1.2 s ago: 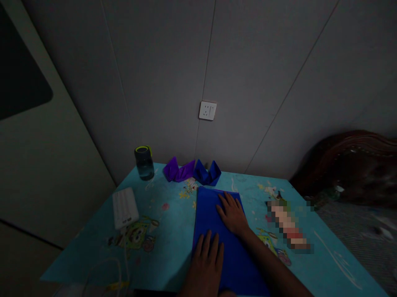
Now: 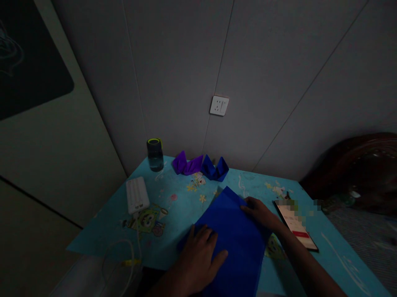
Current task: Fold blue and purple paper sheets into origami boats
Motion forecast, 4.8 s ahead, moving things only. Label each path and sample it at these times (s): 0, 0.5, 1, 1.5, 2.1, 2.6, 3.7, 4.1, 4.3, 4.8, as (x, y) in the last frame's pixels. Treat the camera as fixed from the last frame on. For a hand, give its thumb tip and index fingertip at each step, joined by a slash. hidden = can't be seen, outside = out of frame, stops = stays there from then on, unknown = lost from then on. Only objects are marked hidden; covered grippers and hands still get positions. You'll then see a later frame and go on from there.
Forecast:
stack of blue and purple paper sheets: (231, 237) (215, 223) stops
blue origami paper: (221, 169) (221, 169) (222, 167) (225, 171) (209, 176) (205, 185) (212, 191) (208, 197) (208, 201) (209, 201)
left hand: (226, 253)/(220, 235) (208, 231)/(206, 213) (206, 234)/(207, 213) (206, 234)/(207, 214) (195, 199)/(196, 193) (200, 189)/(200, 183) (200, 189)/(198, 180) (207, 191)/(211, 193) unknown
right hand: (241, 206)/(242, 206) (242, 214)/(244, 204) (219, 185)/(216, 177) (229, 181)/(228, 181) (214, 196)/(213, 196) (213, 194)/(211, 193) (227, 187)/(222, 193) (221, 190)/(216, 196) (219, 190)/(215, 197) (223, 189)/(218, 194)

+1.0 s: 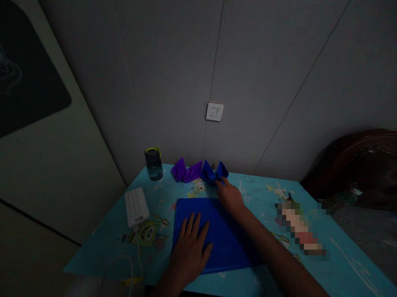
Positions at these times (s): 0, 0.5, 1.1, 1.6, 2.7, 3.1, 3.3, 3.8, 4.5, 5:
blue origami paper: (221, 172) (225, 177) (210, 183) (207, 192) (215, 197) (210, 204) (211, 209) (213, 208) (222, 227) (222, 237)
left hand: (210, 245)/(210, 223) (210, 246)/(210, 223) (196, 209)/(197, 202) (201, 197)/(201, 191) (201, 197)/(198, 189) (208, 200)/(213, 201) unknown
right hand: (220, 192)/(217, 183) (229, 187)/(228, 187) (216, 204)/(214, 204) (215, 202)/(212, 201) (228, 194)/(224, 200) (222, 197)/(218, 203) (220, 198)/(216, 204) (224, 196)/(219, 201) (257, 203)/(253, 208) unknown

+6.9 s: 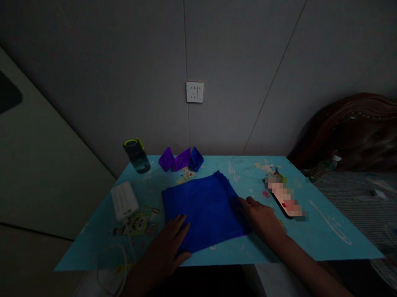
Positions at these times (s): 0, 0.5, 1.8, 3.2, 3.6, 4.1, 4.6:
blue origami paper: (196, 159) (196, 159) (196, 159) (194, 174) (201, 180) (202, 182) (199, 182)
left hand: (185, 252)/(191, 227) (178, 236)/(191, 222) (180, 216)/(182, 203) (188, 177)/(187, 173) (195, 185)/(197, 179) (197, 185)/(200, 183) (192, 184)/(193, 179)
right hand: (245, 208)/(237, 201) (218, 212)/(214, 197) (234, 200)/(230, 188) (198, 189)/(194, 187) (204, 181)/(207, 180) (208, 183)/(207, 184) (207, 181)/(205, 182)

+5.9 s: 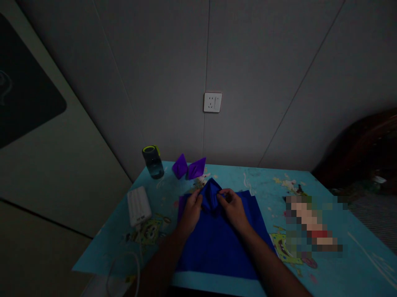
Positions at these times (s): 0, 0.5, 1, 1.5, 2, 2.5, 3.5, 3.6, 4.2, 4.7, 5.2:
blue origami paper: (211, 196) (209, 199) (210, 200) (212, 196) (213, 193) (214, 185) (216, 190) (214, 191) (213, 193) (212, 187) (213, 186)
left hand: (204, 194)/(206, 188) (208, 203)/(206, 192) (207, 203)/(207, 196) (209, 203)/(207, 197) (209, 199)/(210, 192) (208, 195)/(206, 183) (209, 199)/(206, 187) (210, 200)/(206, 188) (215, 203)/(210, 186) (205, 192)/(204, 186) (211, 197)/(205, 183)
right hand: (217, 194)/(218, 193) (218, 198)/(213, 193) (219, 199)/(214, 193) (221, 198)/(218, 193) (223, 194)/(220, 189) (219, 194)/(219, 187) (216, 197)/(220, 186) (216, 197)/(220, 188) (220, 197)/(222, 187) (223, 199)/(222, 185) (222, 193)/(221, 184)

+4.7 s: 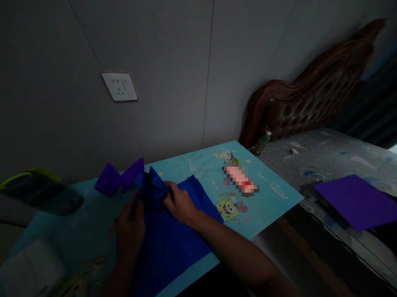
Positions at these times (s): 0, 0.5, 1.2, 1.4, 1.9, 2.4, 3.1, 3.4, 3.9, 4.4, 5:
blue origami paper: (151, 191) (150, 190) (149, 191) (151, 190) (155, 186) (162, 186) (163, 184) (160, 183) (159, 181) (153, 183) (163, 204)
left hand: (141, 202)/(141, 193) (150, 203)/(142, 190) (139, 208)/(129, 197) (139, 207)/(140, 204) (166, 215)/(158, 198) (164, 215)/(159, 197) (152, 208)/(155, 207) (145, 209)/(148, 212) (137, 208)/(141, 209) (116, 211)/(117, 212) unknown
right hand: (166, 197)/(162, 183) (162, 193)/(162, 183) (159, 202)/(158, 181) (160, 199)/(159, 184) (157, 200)/(165, 180) (160, 196)/(169, 177) (160, 194)/(168, 183) (160, 194)/(170, 182) (165, 188)/(169, 182) (170, 180)/(169, 187) (197, 179)/(192, 178)

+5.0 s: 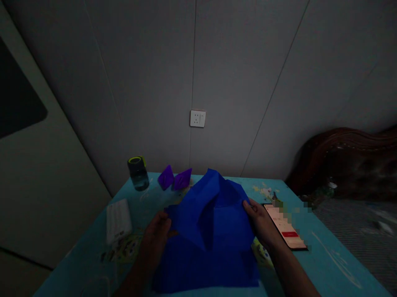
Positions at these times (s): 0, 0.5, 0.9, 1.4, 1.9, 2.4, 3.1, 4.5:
blue origami paper: (210, 210) (209, 242) (204, 240) (203, 254) (202, 241) (204, 243) (202, 240) (202, 240)
right hand: (242, 202)/(235, 199) (232, 215)/(225, 216) (241, 213)/(234, 213) (239, 212)/(233, 220) (235, 206)/(234, 200) (237, 227)/(236, 211) (223, 241)/(218, 225) (228, 234)/(229, 219)

